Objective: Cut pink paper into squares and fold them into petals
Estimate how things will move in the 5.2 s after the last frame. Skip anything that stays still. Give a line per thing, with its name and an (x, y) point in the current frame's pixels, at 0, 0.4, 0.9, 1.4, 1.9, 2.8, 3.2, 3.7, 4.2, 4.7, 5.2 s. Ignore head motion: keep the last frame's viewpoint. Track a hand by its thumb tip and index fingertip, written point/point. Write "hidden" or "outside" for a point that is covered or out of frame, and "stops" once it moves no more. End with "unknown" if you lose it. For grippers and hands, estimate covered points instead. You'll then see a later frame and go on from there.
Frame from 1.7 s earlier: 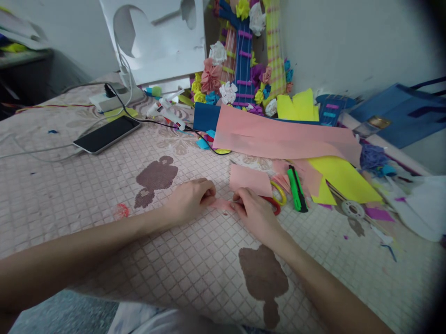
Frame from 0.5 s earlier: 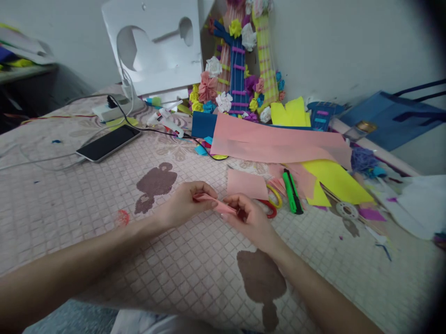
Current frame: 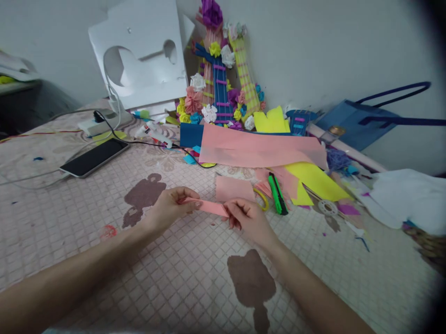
folded pink paper strip: (210, 207) (209, 207) (212, 211) (210, 209) (211, 210) (211, 213) (209, 212) (208, 210) (230, 217) (289, 178) (280, 182)
green utility knife: (277, 194) (277, 194) (277, 194) (277, 194) (277, 194) (277, 194) (277, 194) (277, 194) (277, 194) (280, 195) (307, 187)
left hand: (204, 204)/(199, 202) (205, 206)/(200, 203) (207, 210)/(203, 208) (203, 202)/(203, 201) (205, 203)/(205, 209) (201, 196)/(201, 203) (213, 209)/(210, 210) (211, 209)/(208, 211) (221, 209)/(220, 206) (273, 178)/(269, 180) (270, 183)/(268, 184)
right hand: (229, 202)/(223, 210) (216, 211)/(222, 218) (213, 218)/(216, 219) (218, 211)/(223, 220) (218, 211)/(222, 221) (216, 214)/(219, 222) (214, 215)/(218, 222) (213, 218)/(218, 223) (231, 222)/(237, 226) (277, 197)/(286, 190) (302, 198)/(311, 192)

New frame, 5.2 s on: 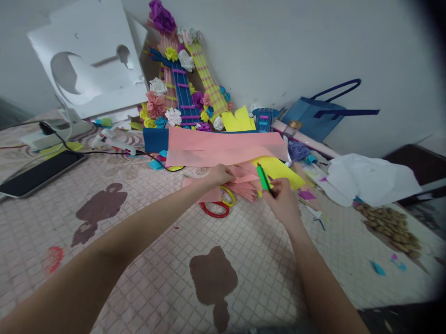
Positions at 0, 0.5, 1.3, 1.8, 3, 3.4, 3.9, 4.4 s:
folded pink paper strip: (242, 178) (235, 178) (228, 183) stops
pink paper square: (206, 193) (206, 193) (204, 191) (189, 214) (179, 220) (181, 220) stops
green utility knife: (265, 180) (243, 187) (237, 192) stops
left hand: (235, 180)/(234, 181) (228, 178)/(229, 177) (189, 198)/(190, 200) (175, 232)/(184, 226) (165, 234)/(166, 238) (171, 232)/(171, 235) stops
right hand: (262, 191)/(270, 185) (242, 199)/(246, 192) (213, 201)/(211, 187) (202, 225)/(199, 229) (191, 231)/(189, 234) (188, 233)/(189, 234) stops

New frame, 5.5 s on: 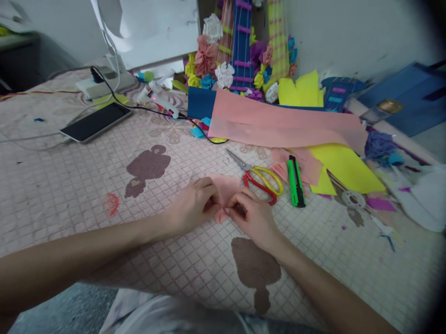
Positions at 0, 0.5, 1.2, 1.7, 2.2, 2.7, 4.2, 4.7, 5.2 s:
left hand: (216, 204)/(214, 206) (216, 206)/(216, 207) (218, 218)/(216, 206) (213, 206)/(214, 205) (213, 204)/(214, 205) (213, 204)/(213, 205) (218, 216)/(216, 207) (214, 230)/(217, 206) (203, 191)/(205, 188)
right hand: (228, 208)/(230, 210) (229, 208)/(229, 210) (226, 218)/(228, 207) (227, 207)/(231, 212) (226, 207)/(230, 211) (227, 207)/(230, 211) (225, 214)/(229, 211) (220, 218)/(228, 211) (218, 217)/(226, 209)

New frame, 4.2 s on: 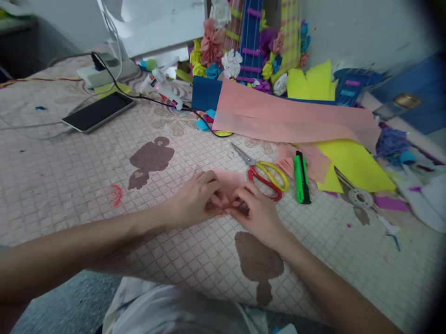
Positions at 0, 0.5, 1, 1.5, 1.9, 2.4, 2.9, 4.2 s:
left hand: (221, 210)/(219, 201) (217, 223)/(220, 200) (207, 184)/(209, 181) (227, 208)/(227, 208) (223, 207)/(224, 208) (204, 188)/(213, 184) (212, 175)/(210, 172) (211, 188)/(212, 189)
right hand: (228, 208)/(233, 205) (224, 212)/(231, 205) (221, 211)/(230, 203) (236, 205)/(237, 201) (251, 201)/(246, 201) (224, 209)/(229, 205) (231, 205)/(231, 207) (241, 201)/(232, 200)

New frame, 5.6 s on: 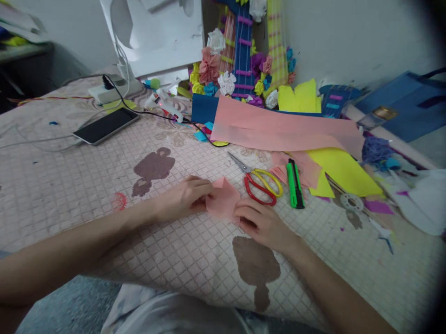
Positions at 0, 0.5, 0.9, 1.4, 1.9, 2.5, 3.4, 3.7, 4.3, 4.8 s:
left hand: (209, 203)/(212, 205) (212, 204)/(211, 205) (216, 204)/(213, 204) (216, 203)/(213, 204) (217, 203)/(213, 203) (216, 204)/(213, 203) (218, 214)/(217, 203) (218, 228)/(217, 203) (210, 195)/(212, 199) (221, 213)/(225, 218)
right hand: (239, 218)/(233, 218) (236, 212)/(232, 213) (231, 208)/(232, 211) (228, 206)/(231, 209) (228, 205)/(232, 208) (228, 205)/(232, 208) (226, 214)/(230, 210) (224, 217)/(229, 209) (221, 214)/(228, 206) (238, 235)/(228, 213)

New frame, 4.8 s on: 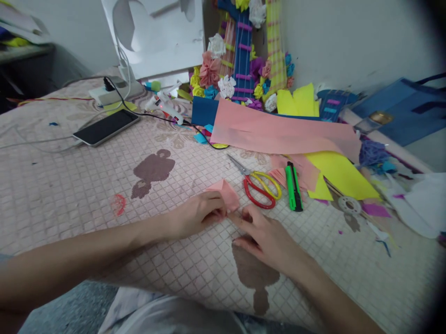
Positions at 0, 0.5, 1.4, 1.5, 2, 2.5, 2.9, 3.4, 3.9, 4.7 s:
left hand: (221, 216)/(224, 220) (214, 202)/(221, 206) (217, 186)/(213, 183) (218, 189)/(214, 185) (226, 190)/(225, 184) (214, 196)/(218, 181) (213, 197)/(221, 182) (206, 208)/(211, 206) (208, 203)/(210, 205) (212, 202)/(207, 204)
right hand: (237, 238)/(227, 215) (242, 225)/(231, 210) (242, 211)/(235, 207) (248, 205)/(241, 201) (235, 192)/(239, 195) (243, 197)/(249, 192) (241, 204)/(233, 199) (232, 209)/(228, 210) (232, 210)/(229, 211) (230, 207)/(232, 211)

